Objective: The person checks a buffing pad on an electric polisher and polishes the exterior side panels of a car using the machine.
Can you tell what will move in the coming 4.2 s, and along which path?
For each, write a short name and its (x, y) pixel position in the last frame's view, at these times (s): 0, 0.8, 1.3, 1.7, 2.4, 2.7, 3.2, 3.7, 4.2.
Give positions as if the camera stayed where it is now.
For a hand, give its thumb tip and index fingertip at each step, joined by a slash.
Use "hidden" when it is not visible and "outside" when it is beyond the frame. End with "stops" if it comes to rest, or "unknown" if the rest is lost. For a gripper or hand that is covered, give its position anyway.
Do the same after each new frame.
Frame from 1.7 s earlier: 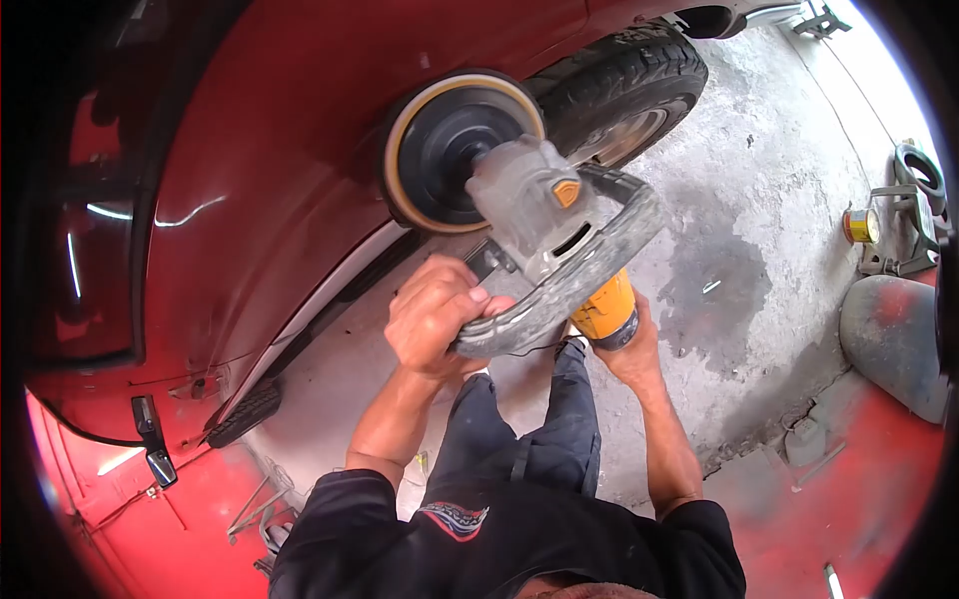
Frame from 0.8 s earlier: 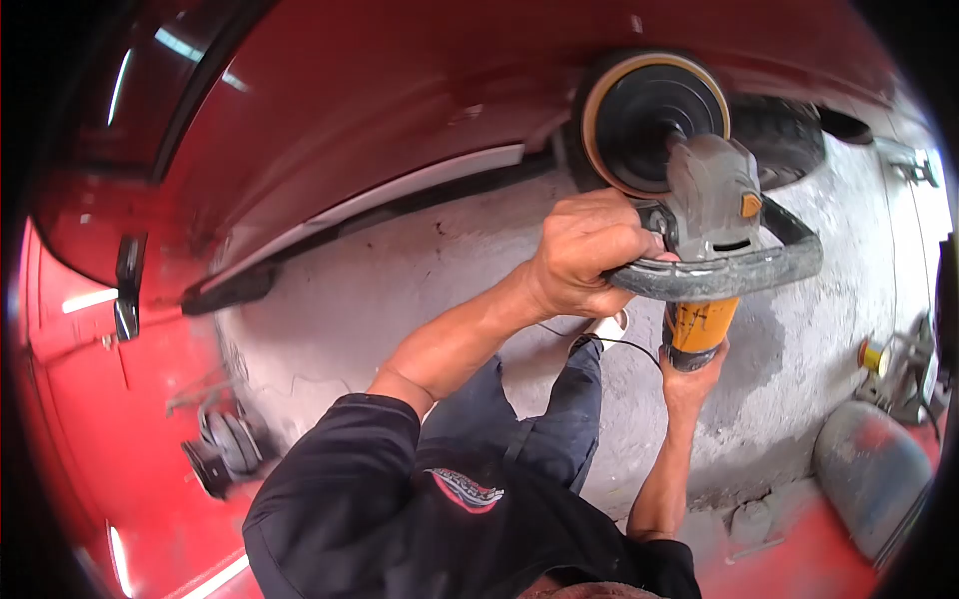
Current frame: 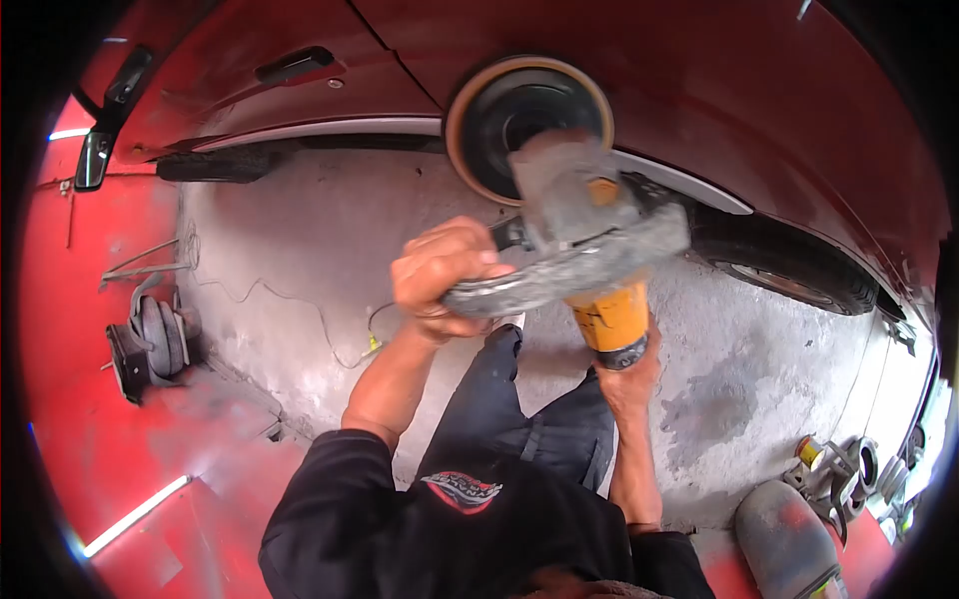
yellow and gray electric polisher: (577, 207) (548, 233) (736, 290) (794, 330) (865, 366) (870, 365) (747, 306) (800, 326) (721, 293)
left hand: (511, 307)/(494, 263) (515, 298)/(487, 275) (756, 362)/(760, 336) (814, 394)/(830, 374) (875, 401)/(883, 390) (878, 397)/(882, 391) (781, 372)/(790, 354) (819, 384)/(825, 378) (749, 339)/(761, 335)
right hand: (596, 348)/(646, 308) (601, 331)/(650, 301) (698, 377)/(745, 362) (736, 387)/(769, 382) (794, 403)/(818, 409) (788, 399)/(807, 403) (664, 367)/(696, 353) (693, 359)/(715, 352) (644, 357)/(675, 343)

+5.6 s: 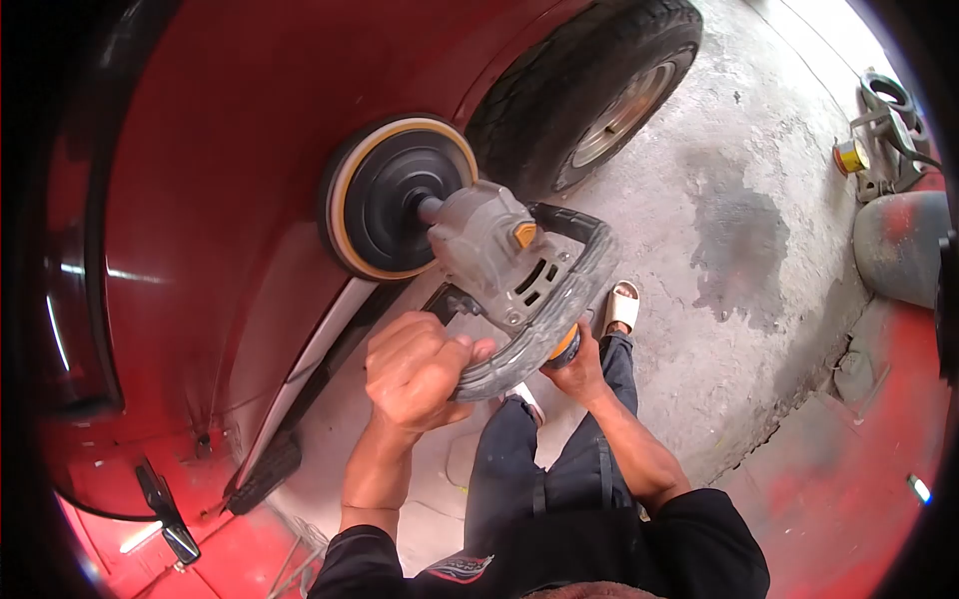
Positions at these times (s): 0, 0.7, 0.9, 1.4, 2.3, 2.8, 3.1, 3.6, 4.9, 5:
yellow and gray electric polisher: (491, 252) (712, 67) (741, 29) hidden hidden (260, 203) outside hidden outside outside
left hand: (496, 341)/(466, 342) (778, 84)/(784, 72) (809, 39)/(819, 26) unknown
right hand: (532, 360)/(559, 307) (665, 244)/(697, 201) (701, 218)/(730, 175) (813, 149)/(824, 98) (818, 181)/(830, 113) (646, 385)/(684, 242) (773, 258)/(795, 136) (832, 136)/(845, 84) (750, 196)/(773, 147) (731, 228)/(758, 162)

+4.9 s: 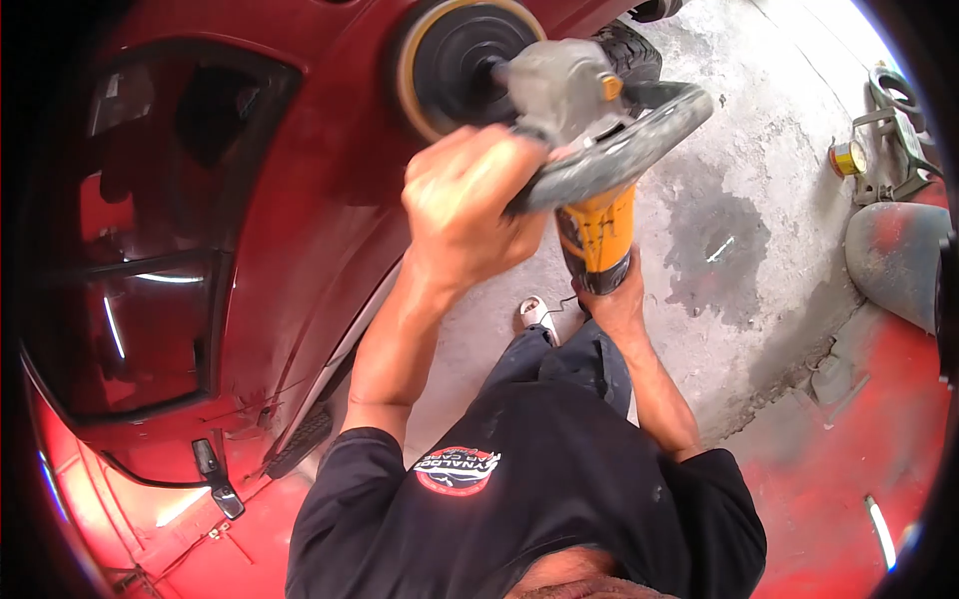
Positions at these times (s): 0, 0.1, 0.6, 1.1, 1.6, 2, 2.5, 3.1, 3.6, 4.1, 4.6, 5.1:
yellow and gray electric polisher: (569, 123) (516, 166) (483, 164) (469, 163) (440, 195) (560, 70) (367, 307) (568, 63) (429, 262) (560, 167) (498, 218) (565, 132)
left hand: (527, 177)/(534, 157) (472, 234)/(471, 217) (411, 247)/(393, 232) (414, 263)/(378, 245) (398, 324)/(355, 281) (475, 143)/(460, 109) (340, 410)/(312, 387) (488, 126)/(477, 93) (400, 340)/(387, 335) (559, 202)/(560, 196) (509, 265)/(500, 266) (567, 176)/(557, 162)
right hand: (573, 283)/(612, 239) (555, 304)/(591, 255) (563, 304)/(602, 246) (571, 298)/(605, 240) (563, 308)/(592, 245) (622, 255)/(659, 198) (517, 348)/(520, 292) (613, 248)/(657, 196) (522, 340)/(545, 285) (549, 295)/(582, 255) (536, 329)/(561, 276) (575, 280)/(611, 229)

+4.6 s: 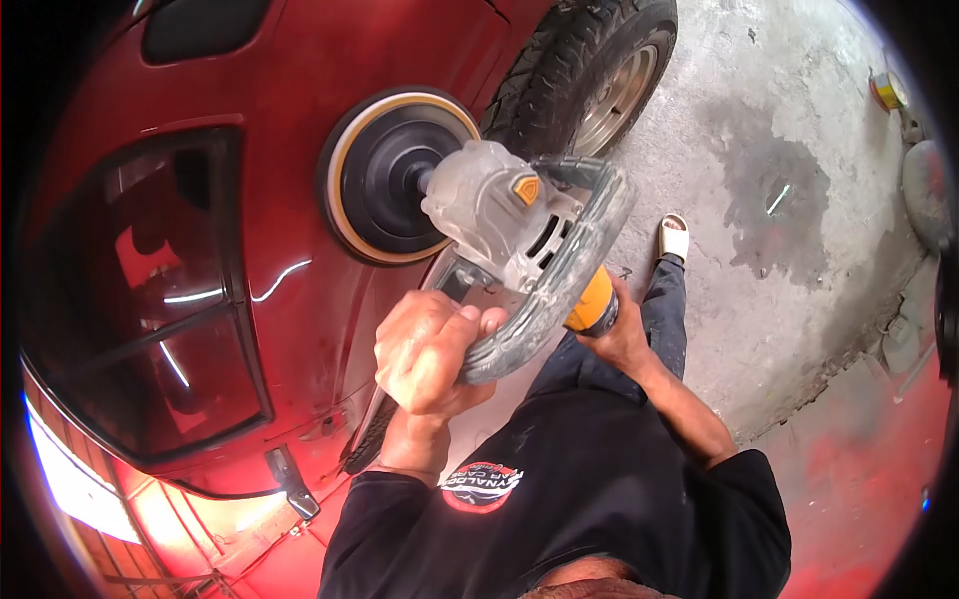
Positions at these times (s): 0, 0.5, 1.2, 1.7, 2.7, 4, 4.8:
yellow and gray electric polisher: (499, 222) (549, 102) (535, 56) (377, 296) (367, 265) (412, 141) (126, 225)
left hand: (492, 301)/(473, 311) (524, 182)/(488, 173) (450, 163)/(401, 151) (329, 415)/(307, 424) (317, 408)/(298, 416) (323, 321)/(283, 326) (90, 408)/(71, 429)
right hand: (576, 331)/(597, 268) (608, 277)/(644, 210) (624, 269)/(672, 202) (544, 354)/(560, 285) (551, 350)/(576, 287) (595, 297)/(634, 223) (425, 331)/(431, 217)

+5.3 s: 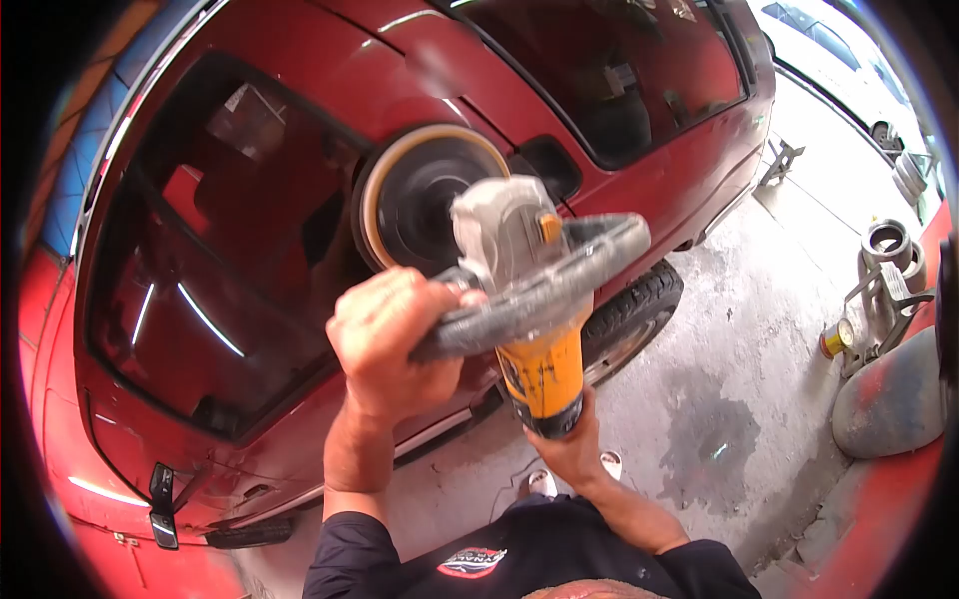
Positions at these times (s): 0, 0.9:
yellow and gray electric polisher: (512, 270) (548, 241)
left hand: (448, 309)/(439, 298) (505, 262)/(500, 246)
right hand: (523, 425)/(564, 374) (550, 408)/(590, 354)

